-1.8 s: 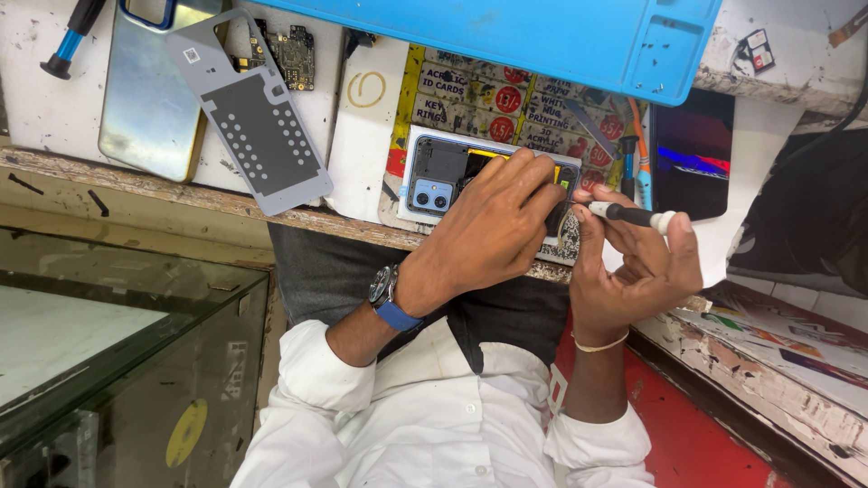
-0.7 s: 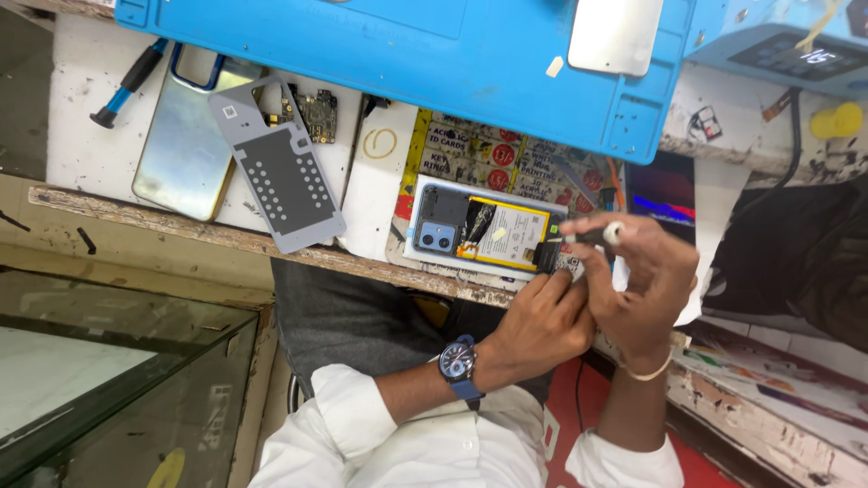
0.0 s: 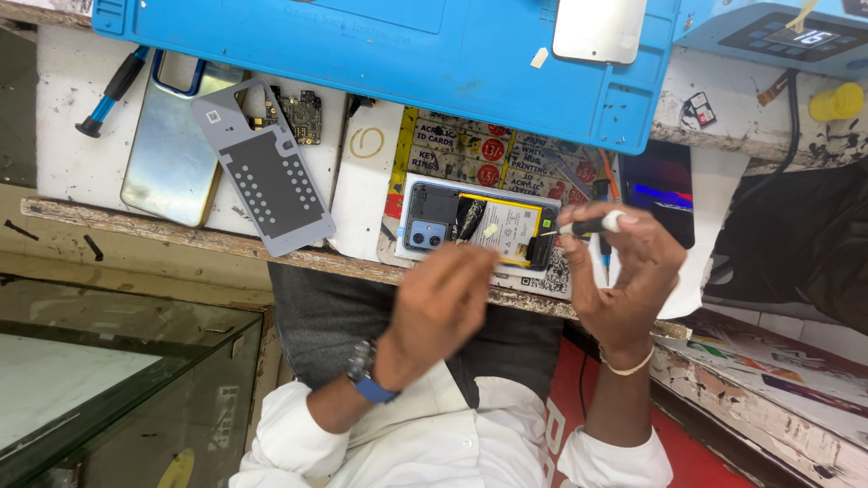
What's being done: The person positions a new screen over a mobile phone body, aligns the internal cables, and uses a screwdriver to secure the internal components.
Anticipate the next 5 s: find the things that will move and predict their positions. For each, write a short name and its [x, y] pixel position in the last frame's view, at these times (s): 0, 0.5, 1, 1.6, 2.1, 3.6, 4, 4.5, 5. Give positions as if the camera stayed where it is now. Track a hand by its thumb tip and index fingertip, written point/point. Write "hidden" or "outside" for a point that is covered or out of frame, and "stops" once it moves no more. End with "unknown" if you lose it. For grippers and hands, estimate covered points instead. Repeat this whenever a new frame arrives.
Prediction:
black and white precision screwdriver: [586, 226] [586, 238] [605, 238] [597, 230] [605, 244] [604, 261] [598, 263] stops
opened blue phone with exposed battery: [481, 224] [481, 224] [481, 224] [481, 224] [489, 229] [461, 220] stops
left hand: [480, 261]/[487, 246] [448, 166]/[451, 141] [638, 92]/[619, 92] [663, 94]/[655, 83] [525, 235]/[509, 225] [522, 271]/[508, 259] stops
right hand: [565, 235]/[629, 220] [559, 244]/[628, 237] [572, 239]/[641, 232] [572, 241]/[639, 219] [584, 245]/[667, 226] [574, 264]/[664, 264] [566, 265]/[652, 266] [570, 266]/[657, 269] [562, 265]/[648, 270]

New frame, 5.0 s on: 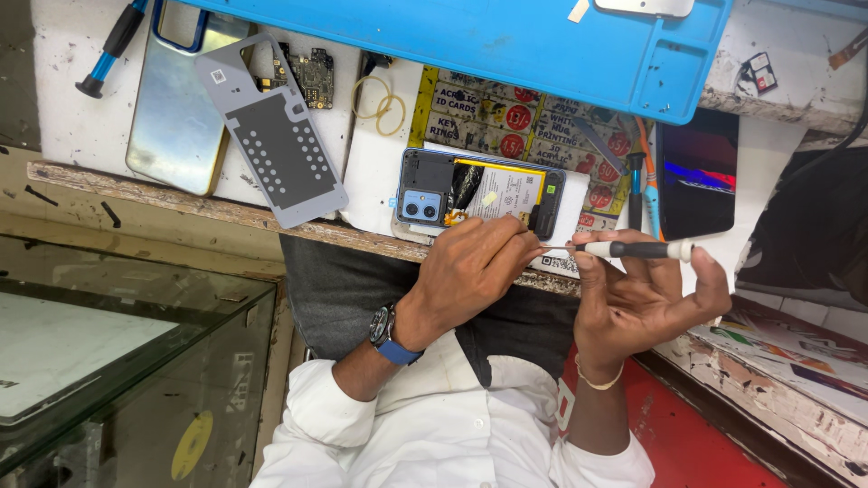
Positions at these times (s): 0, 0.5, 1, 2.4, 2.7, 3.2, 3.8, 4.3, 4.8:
black and white precision screwdriver: [627, 249] [613, 248] [628, 243] [594, 254] [591, 254] [623, 241] [618, 239] [558, 248] [555, 245]
left hand: [540, 257]/[530, 241] [537, 255]/[530, 237] [538, 252]/[525, 242] [521, 256]/[529, 233] [521, 255]/[528, 232] [528, 255]/[531, 234] [486, 248]/[490, 234] [468, 256]/[473, 241] [468, 265]/[472, 248]
right hand: [590, 247]/[688, 256] [575, 245]/[666, 259] [580, 243]/[694, 252] [563, 252]/[639, 264] [560, 251]/[633, 262] [580, 238]/[684, 244] [576, 245]/[679, 238] [530, 253]/[608, 245] [528, 251]/[603, 242]

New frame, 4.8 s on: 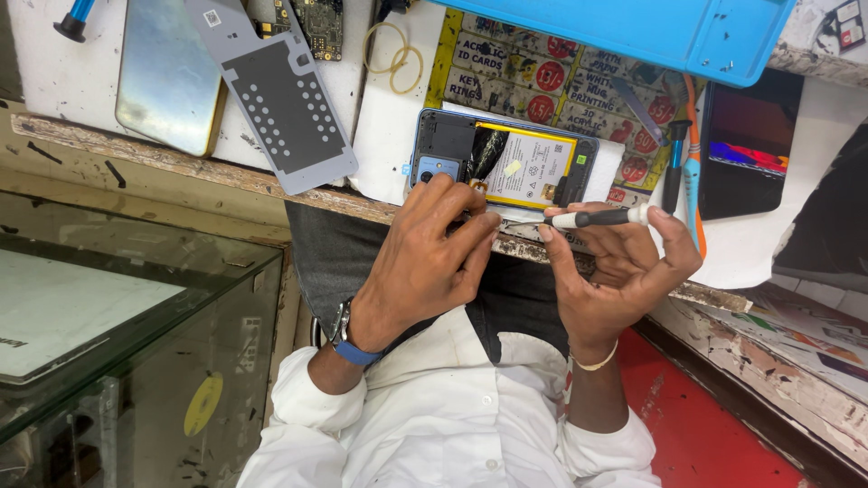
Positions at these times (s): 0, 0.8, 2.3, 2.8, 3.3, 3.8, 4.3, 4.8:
black and white precision screwdriver: [587, 218] [624, 219] [700, 305] [691, 298] [693, 295] [699, 278] [714, 263] [716, 260]
left hand: [489, 238]/[495, 219] [504, 238]/[496, 232] [562, 265]/[572, 265] [566, 263]/[571, 256] [570, 263]/[578, 247] [590, 245]/[597, 229] [588, 243]/[597, 229] [586, 251]/[598, 232]
right hand: [555, 224]/[646, 217] [585, 225]/[688, 227] [630, 283]/[786, 342] [633, 272]/[798, 326] [632, 272]/[787, 328] [645, 251]/[786, 316] [644, 246]/[802, 296] [643, 248]/[808, 282]

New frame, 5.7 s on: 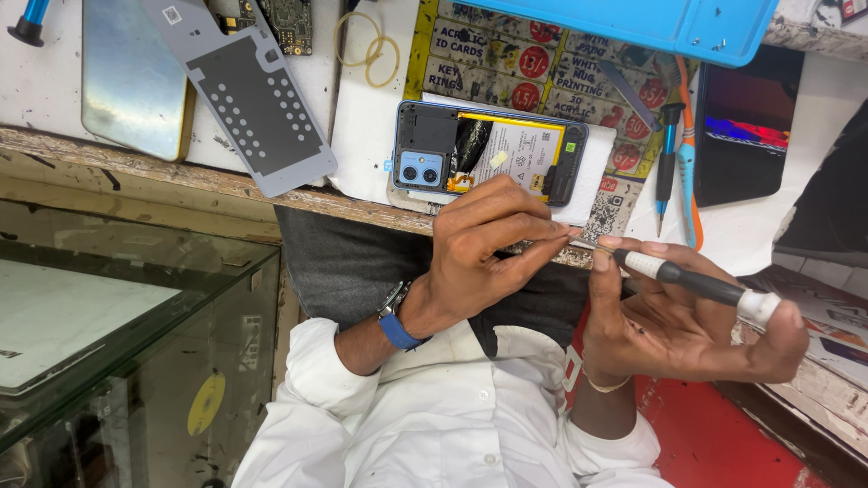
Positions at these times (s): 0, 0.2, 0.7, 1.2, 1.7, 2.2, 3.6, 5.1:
black and white precision screwdriver: [678, 275] [677, 275] [662, 270] [659, 240] [647, 234] [640, 233] [627, 224] [624, 210]
left hand: [564, 238]/[560, 226] [566, 237]/[560, 227] [566, 233]/[560, 222] [561, 224]/[569, 205] [548, 223]/[565, 202] [546, 223]/[563, 206] [742, 6]/outside [492, 214]/[496, 210]
right hand: [616, 244]/[774, 310] [615, 240]/[773, 306] [609, 238]/[756, 299] [611, 221]/[740, 269] [602, 215]/[724, 250] [598, 215]/[717, 251] [590, 225]/[681, 250] [587, 206]/[681, 208]

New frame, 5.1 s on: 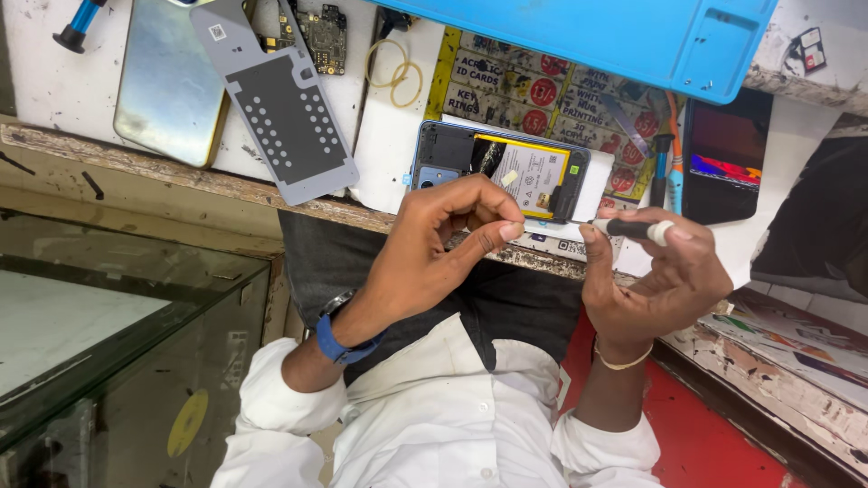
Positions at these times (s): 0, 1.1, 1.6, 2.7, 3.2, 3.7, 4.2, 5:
black and white precision screwdriver: [625, 229] [665, 261] [661, 258] [637, 257] [628, 252] [619, 253] [613, 250] [613, 235]
left hand: [513, 227]/[515, 224] [545, 235]/[547, 261] [553, 239]/[550, 261] [555, 242]/[565, 226] [546, 238]/[561, 222] [546, 235]/[559, 221] [546, 234]/[559, 221] [532, 233]/[558, 212]
right hand: [590, 225]/[676, 227] [603, 246]/[746, 284] [603, 244]/[744, 278] [596, 238]/[703, 274] [589, 234]/[688, 268] [579, 235]/[675, 269] [576, 233]/[663, 264] [582, 240]/[666, 256]

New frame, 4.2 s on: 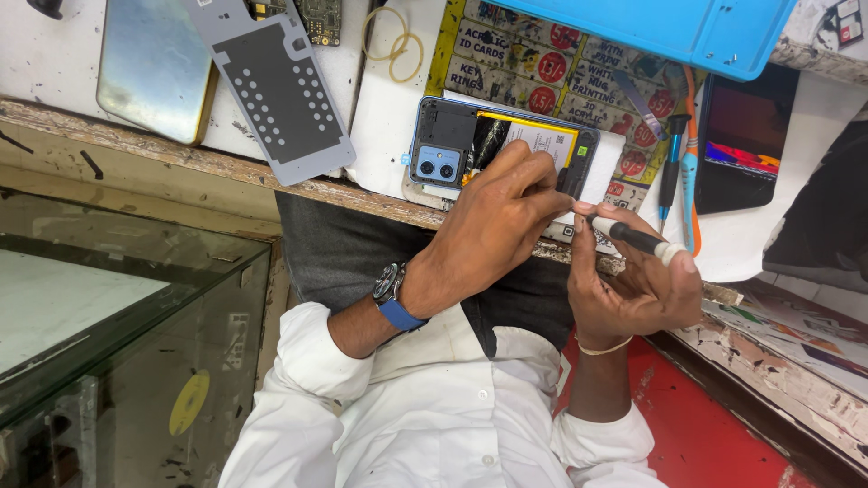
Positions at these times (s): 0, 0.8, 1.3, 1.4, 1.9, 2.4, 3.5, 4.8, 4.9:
black and white precision screwdriver: [625, 233] [626, 218] [628, 212] [634, 225] [637, 205] [628, 212] [624, 210] [729, 230] [724, 227]
opened blue phone with exposed battery: [503, 150] [502, 148] [529, 143] stops
left hand: [554, 217]/[568, 202] [539, 214]/[568, 192] [696, 31]/[714, 3] outside outside [814, 6]/outside [548, 161]/[538, 164] [603, 199]/[593, 226] [605, 201]/[594, 225]
right hand: [586, 215]/[680, 248] [593, 223]/[684, 240] [588, 220]/[683, 235] [592, 219]/[688, 241] [600, 213]/[694, 213] [597, 211]/[685, 220] [591, 205]/[678, 215] [663, 217]/[823, 261] [666, 214]/[831, 256]

